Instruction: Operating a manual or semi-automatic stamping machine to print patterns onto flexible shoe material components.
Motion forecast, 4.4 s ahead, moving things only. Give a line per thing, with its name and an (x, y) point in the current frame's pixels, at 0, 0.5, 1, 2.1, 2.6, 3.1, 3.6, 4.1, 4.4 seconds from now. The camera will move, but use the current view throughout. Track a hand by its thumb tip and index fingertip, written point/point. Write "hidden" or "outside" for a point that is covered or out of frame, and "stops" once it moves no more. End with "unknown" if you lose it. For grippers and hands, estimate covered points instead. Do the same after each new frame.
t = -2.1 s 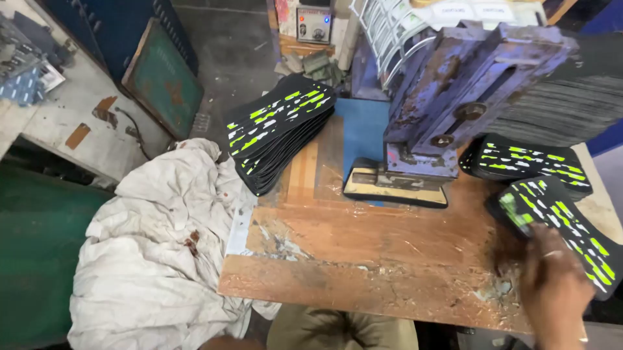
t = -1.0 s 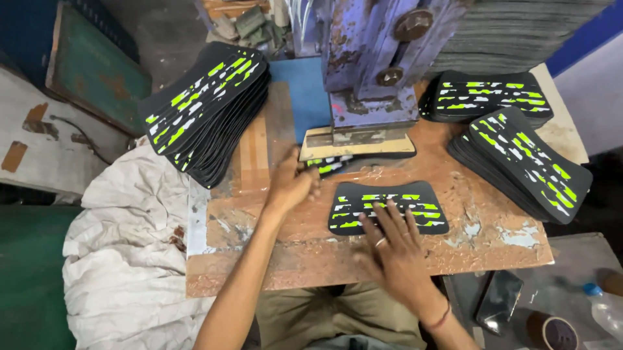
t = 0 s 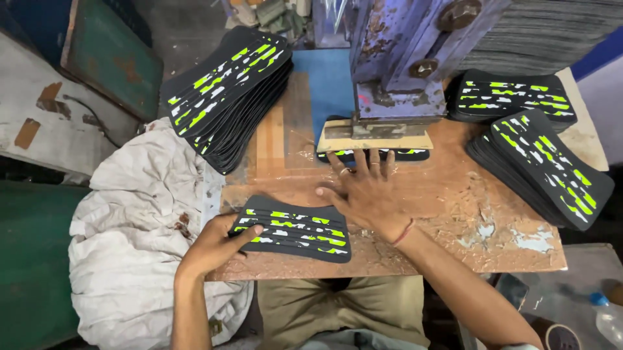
black shoe panel with green and white print: (292, 229) (238, 196) (231, 83) stops
black shoe panel with green and white print: (375, 151) (384, 153) (384, 153) (384, 153) (384, 153) (384, 153) (288, 216) (292, 226) (290, 229)
black shoe panel with green and white print: (550, 165) (550, 165) (550, 165) (485, 165) (393, 210) (393, 212) (397, 217) (379, 153) (374, 158)
left hand: (259, 227)/(261, 227) (190, 206)/(183, 195) (202, 110)/(146, 34) (279, 195)/(280, 206) (298, 219)/(293, 223) (330, 163)/(309, 129) (248, 237)/(253, 208) (261, 237)/(262, 231) (260, 247)/(261, 235)
right hand: (318, 192)/(329, 151) (359, 231)/(366, 195) (374, 234)/(371, 220) (484, 193)/(491, 165) (372, 232)/(382, 206) (373, 233)/(381, 209) (352, 283)/(365, 231) (327, 200)/(338, 157) (348, 228)/(356, 186)

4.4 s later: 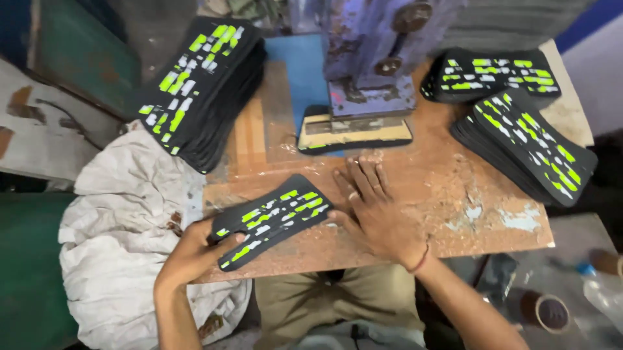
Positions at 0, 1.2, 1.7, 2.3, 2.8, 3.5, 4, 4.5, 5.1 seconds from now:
black shoe panel with green and white print: (271, 221) (183, 70) (183, 70) (183, 70) (183, 70) (183, 70) hidden hidden hidden
black shoe panel with green and white print: (354, 144) (354, 144) (354, 144) (273, 213) (277, 219) (251, 185) (185, 66) stops
black shoe panel with green and white print: (533, 144) (385, 194) (381, 192) (383, 191) (358, 133) (358, 140) stops
black shoe panel with green and white print: hidden (536, 138) (536, 138) (536, 138) (536, 138) (536, 138) (536, 138) (391, 197) (385, 195)
left hand: (244, 239)/(246, 227) (274, 194)/(266, 173) (295, 155)/(270, 125) (231, 239)/(233, 218) (242, 227)/(238, 235) (202, 195)/(198, 197) (163, 156)/(141, 140) (274, 200)/(264, 181) (310, 151)/(291, 132)
right hand: (331, 215)/(337, 172) (357, 224)/(363, 194) (354, 219)/(361, 193) (335, 258)/(346, 208) (324, 181)/(326, 137) (345, 227)/(348, 188) (444, 191)/(477, 158) (361, 226)/(372, 192) (356, 218)/(365, 187)

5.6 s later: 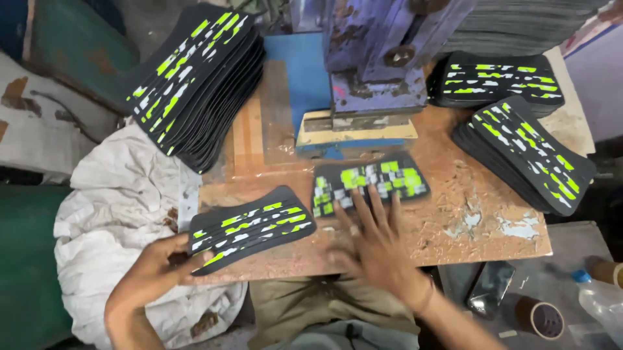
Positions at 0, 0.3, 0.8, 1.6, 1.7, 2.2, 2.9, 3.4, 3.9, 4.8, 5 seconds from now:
black shoe panel with green and white print: (251, 229) (265, 223) (269, 224) (194, 105) (165, 46) (181, 80) stops
black shoe panel with green and white print: (370, 185) (359, 150) (353, 142) (356, 151) stops
left hand: (214, 249)/(219, 237) (237, 234)/(238, 234) (239, 232)/(242, 230) (165, 142)/(155, 131) (136, 83)/(114, 60) (213, 154)/(197, 136) (276, 212)/(270, 195) (275, 248)/(270, 229) (282, 257)/(275, 241) (294, 240)/(284, 218) (295, 225)/(282, 191)
right hand: (328, 250)/(338, 200) (315, 181)/(325, 136) (305, 187)/(317, 142) (363, 221)/(357, 199) (370, 216)/(361, 201) (374, 218)/(366, 220) (377, 221)/(373, 233) (369, 256)/(369, 258) (369, 266)/(371, 270) (381, 242)/(382, 242) (382, 222)/(383, 224)

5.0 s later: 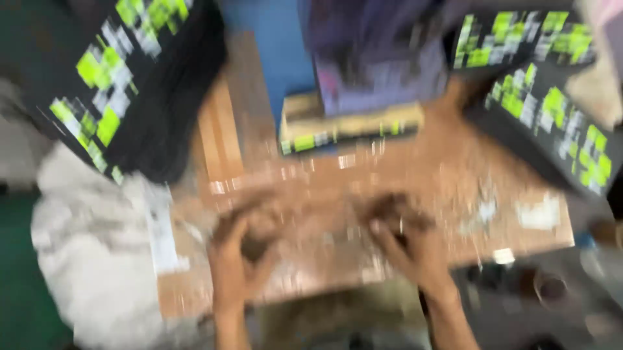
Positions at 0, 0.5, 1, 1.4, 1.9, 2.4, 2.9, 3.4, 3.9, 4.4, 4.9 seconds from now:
black shoe panel with green and white print: (350, 136) (350, 136) (350, 136) (350, 136) (350, 136) (350, 136) (350, 136) (350, 136) (328, 161) (262, 246) (270, 242)
black shoe panel with green and white print: (550, 126) (550, 126) (550, 126) (550, 126) (550, 126) (550, 126) (394, 215) (379, 201) (381, 210) (326, 148) (330, 149)
left hand: (281, 237)/(262, 203) (275, 243)/(266, 220) (348, 295)/(342, 246) (366, 294)/(361, 254) (251, 224)/(245, 241) (248, 227)/(248, 235) (254, 227)/(252, 228) (259, 191)/(232, 161) (282, 185)/(275, 155) (230, 252)/(227, 250) (239, 250)/(240, 248)
right hand: (373, 220)/(374, 222) (364, 231)/(365, 230) (360, 224)/(361, 220) (361, 222)/(363, 221) (352, 237)/(354, 235) (379, 230)/(383, 217) (388, 229)/(382, 198) (353, 225)/(359, 192) (352, 264)/(357, 220) (302, 198)/(308, 149) (284, 201)/(289, 156)

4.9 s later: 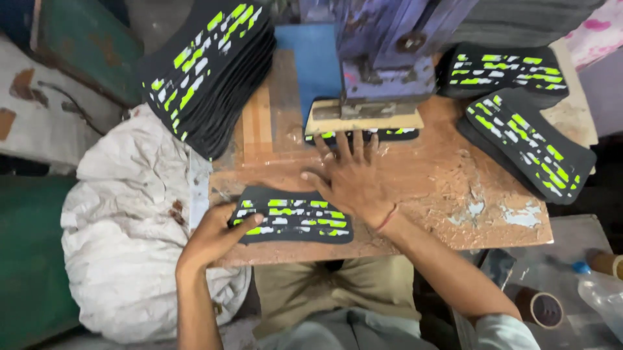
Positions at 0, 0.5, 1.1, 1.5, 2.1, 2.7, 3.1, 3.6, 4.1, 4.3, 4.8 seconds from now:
black shoe panel with green and white print: (292, 216) (184, 65) (197, 70) (197, 70) (197, 70) (197, 70) (197, 70) (197, 70) hidden hidden hidden
black shoe panel with green and white print: (362, 133) (363, 142) (363, 142) (363, 142) (361, 136) (273, 212) (281, 215) (279, 218) (187, 46) (197, 62) (197, 62)
black shoe panel with green and white print: (529, 143) (529, 143) (472, 145) (395, 192) (395, 190) (359, 130) (357, 139) stops
black shoe panel with green and white print: hidden hidden (527, 143) (527, 143) (527, 143) (527, 143) (527, 143) (527, 143) (491, 139) (416, 201) (396, 182)
left hand: (260, 221)/(260, 220) (159, 112)/(141, 102) (255, 194)/(245, 183) (281, 201)/(271, 182) (315, 139)/(308, 116) (238, 230)/(236, 231) (249, 226)/(250, 224) (246, 232)/(245, 230) (166, 74)/(140, 43) (169, 133)/(123, 115) (286, 167)/(267, 137)
right hand: (308, 180)/(319, 138) (362, 228)/(370, 191) (462, 166)/(478, 136) (374, 214)/(384, 187) (365, 233)/(375, 197) (329, 177)/(341, 132) (319, 191)/(326, 147) (352, 237)/(359, 199) (477, 165)/(488, 141) (398, 222)/(404, 195) (367, 212)/(373, 186)

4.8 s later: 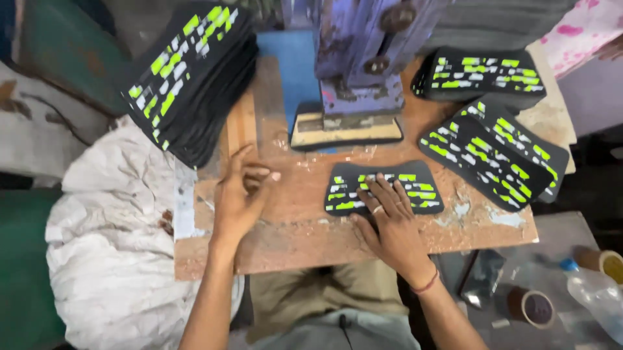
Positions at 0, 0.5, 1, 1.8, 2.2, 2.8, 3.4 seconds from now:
black shoe panel with green and white print: (347, 142) (340, 153) (273, 227) (271, 229) (172, 46) (181, 76) (181, 76)
black shoe panel with green and white print: (384, 189) (381, 194) (344, 144) stops
black shoe panel with green and white print: (479, 160) (479, 160) (479, 160) (479, 160) (479, 164) (373, 203) (377, 200)
left hand: (274, 175)/(254, 146) (295, 172)/(293, 144) (239, 231)/(241, 229) (234, 235)/(234, 232) (150, 81)/(124, 49) (269, 197)/(258, 176) (305, 154)/(299, 127)
right hand: (356, 219)/(361, 193) (349, 250)/(359, 209) (309, 188)/(317, 145) (353, 245)/(358, 219) (458, 168)/(481, 138) (363, 211)/(367, 186) (356, 227)/(361, 195)

